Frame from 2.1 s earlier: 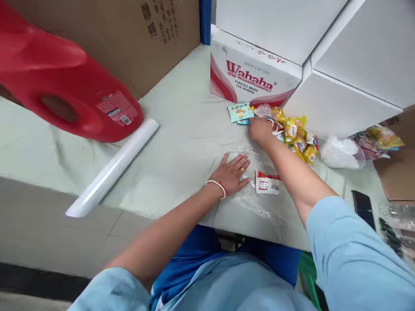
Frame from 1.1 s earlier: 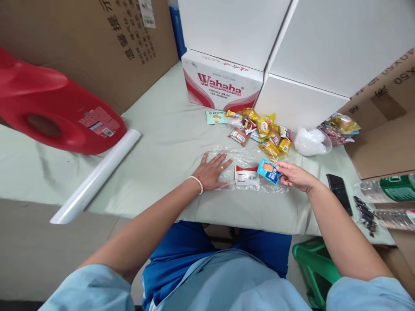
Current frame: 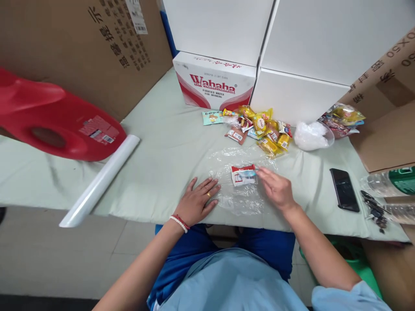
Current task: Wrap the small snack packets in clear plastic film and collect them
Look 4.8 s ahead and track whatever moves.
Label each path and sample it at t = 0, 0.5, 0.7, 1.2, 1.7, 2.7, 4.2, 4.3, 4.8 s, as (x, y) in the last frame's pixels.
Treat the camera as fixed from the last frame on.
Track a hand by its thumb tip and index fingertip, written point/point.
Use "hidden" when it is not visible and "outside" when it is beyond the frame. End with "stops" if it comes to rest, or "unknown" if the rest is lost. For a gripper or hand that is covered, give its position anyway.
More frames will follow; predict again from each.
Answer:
blue biscuit packet: (248, 174) (241, 180) (243, 181) (244, 190) (243, 189) (248, 170) (245, 173) stops
clear plastic film sheet: (239, 181) (239, 181) (239, 181) (239, 181) (238, 184) hidden (245, 182) (245, 182) (245, 176)
right hand: (262, 179)/(253, 174) (246, 186)/(239, 173) (246, 177)/(240, 168) (250, 197)/(243, 181) (248, 195)/(243, 181) (251, 164)/(248, 159) (278, 215)/(275, 203) (281, 211)/(276, 207) (288, 199)/(282, 198)

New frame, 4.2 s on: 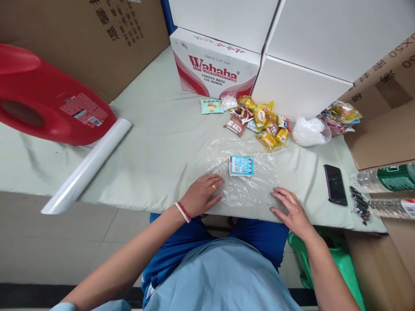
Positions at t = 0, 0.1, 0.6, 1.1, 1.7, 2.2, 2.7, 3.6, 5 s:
clear plastic film sheet: (243, 175) (242, 174) (243, 167) (243, 161) (239, 158) (239, 163) (240, 165) (238, 168) (247, 162)
left hand: (222, 196)/(226, 185) (220, 195)/(223, 188) (208, 181)/(210, 181) (211, 158)/(215, 152) (239, 167)/(247, 164) (241, 168)/(245, 164) (211, 163)/(218, 161) (218, 167)/(214, 164) (244, 179)/(250, 172)
right hand: (272, 207)/(270, 195) (275, 203)/(270, 200) (284, 192)/(278, 191) (270, 158)/(269, 157) (248, 146)/(247, 136) (244, 151)/(242, 151) (250, 173)/(234, 169) (242, 177)/(233, 174) (261, 158)/(265, 159)

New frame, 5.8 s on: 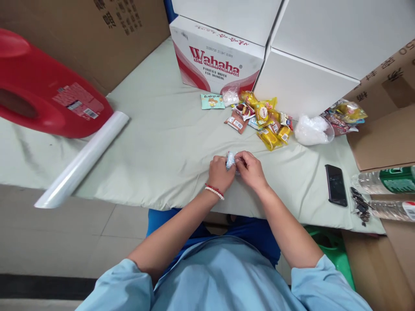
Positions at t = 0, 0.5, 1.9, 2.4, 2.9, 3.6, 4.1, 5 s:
blue biscuit packet: (230, 161) (255, 172) (358, 127) hidden hidden hidden hidden hidden
red and white snack packet: hidden (255, 170) (359, 125) hidden hidden hidden hidden hidden
clear plastic film sheet: (230, 161) (255, 171) (359, 125) hidden hidden hidden hidden hidden
left hand: (233, 165)/(232, 163) (266, 198)/(274, 179) (177, 192)/(188, 182) (175, 196)/(188, 179) (177, 192)/(190, 177) (176, 193)/(188, 183) (177, 192)/(189, 181) (220, 175)/(222, 165)
right hand: (237, 159)/(234, 160) (267, 170)/(262, 174) (378, 125)/(374, 121) unknown

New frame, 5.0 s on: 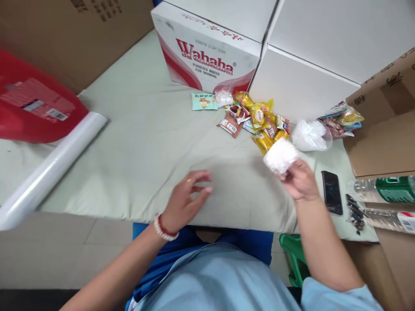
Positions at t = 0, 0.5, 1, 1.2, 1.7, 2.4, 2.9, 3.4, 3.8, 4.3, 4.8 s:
clear plastic film sheet: (281, 157) (240, 163) (243, 163) (241, 164) (228, 163) (230, 160) (233, 164) (233, 161) (223, 157) (218, 165) (218, 185)
left hand: (210, 189)/(212, 176) (227, 164)/(222, 165) (229, 169)/(222, 167) (231, 173)/(223, 169) (214, 151)/(208, 152) (213, 150)/(204, 149) (205, 145)/(197, 145) (204, 145)/(193, 141) (238, 185)/(231, 169) (218, 184)/(219, 185) (175, 198)/(169, 185)
right hand: (283, 160)/(283, 162) (257, 164)/(258, 162) (268, 163)/(263, 155) (250, 167)/(255, 155) (255, 173)/(248, 176) (261, 174)/(262, 173) (271, 194)/(271, 193) (258, 199)/(257, 200) (225, 204)/(216, 193) (237, 174)/(243, 168) (257, 179)/(258, 181)

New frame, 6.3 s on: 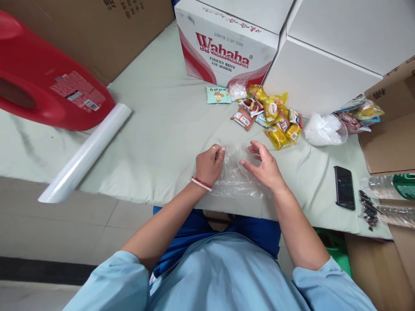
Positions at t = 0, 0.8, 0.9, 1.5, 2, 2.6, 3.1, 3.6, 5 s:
clear plastic film sheet: (238, 173) (234, 170) (234, 170) (246, 166) (242, 166) (241, 170) (246, 170) (249, 169) (242, 171)
light blue snack packet: (262, 120) (262, 120) (262, 120) (262, 120) (262, 120) (262, 120) (262, 118) (267, 119) (242, 161)
left hand: (223, 148)/(222, 157) (199, 143)/(200, 151) (197, 147)/(194, 144) (229, 162)/(229, 148) (225, 149)/(222, 135) (236, 141)/(230, 126) (236, 148)/(235, 135) stops
right hand: (242, 160)/(248, 145) (267, 151)/(265, 153) (265, 151)/(264, 155) (282, 146)/(282, 143) (275, 182)/(278, 169) (247, 138)/(244, 136) (264, 121)/(264, 120) (272, 119)/(270, 118) (248, 164)/(247, 151)

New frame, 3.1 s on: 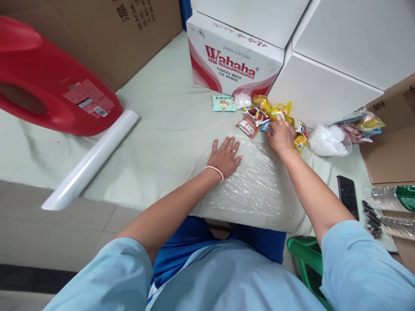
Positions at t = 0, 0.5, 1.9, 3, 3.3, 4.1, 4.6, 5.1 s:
light blue snack packet: (266, 126) (272, 128) (248, 170) (248, 168) (248, 168) (248, 168) (248, 168) hidden
mint green snack packet: (224, 103) (224, 103) (224, 103) (224, 103) (221, 102) (272, 150) (252, 168) (248, 166)
right hand: (268, 130)/(268, 128) (276, 128)/(274, 127) (253, 172)/(252, 159) (252, 131)/(251, 124) (228, 110)/(225, 103) (278, 164)/(271, 154) (252, 177)/(252, 160) (250, 175)/(251, 157)

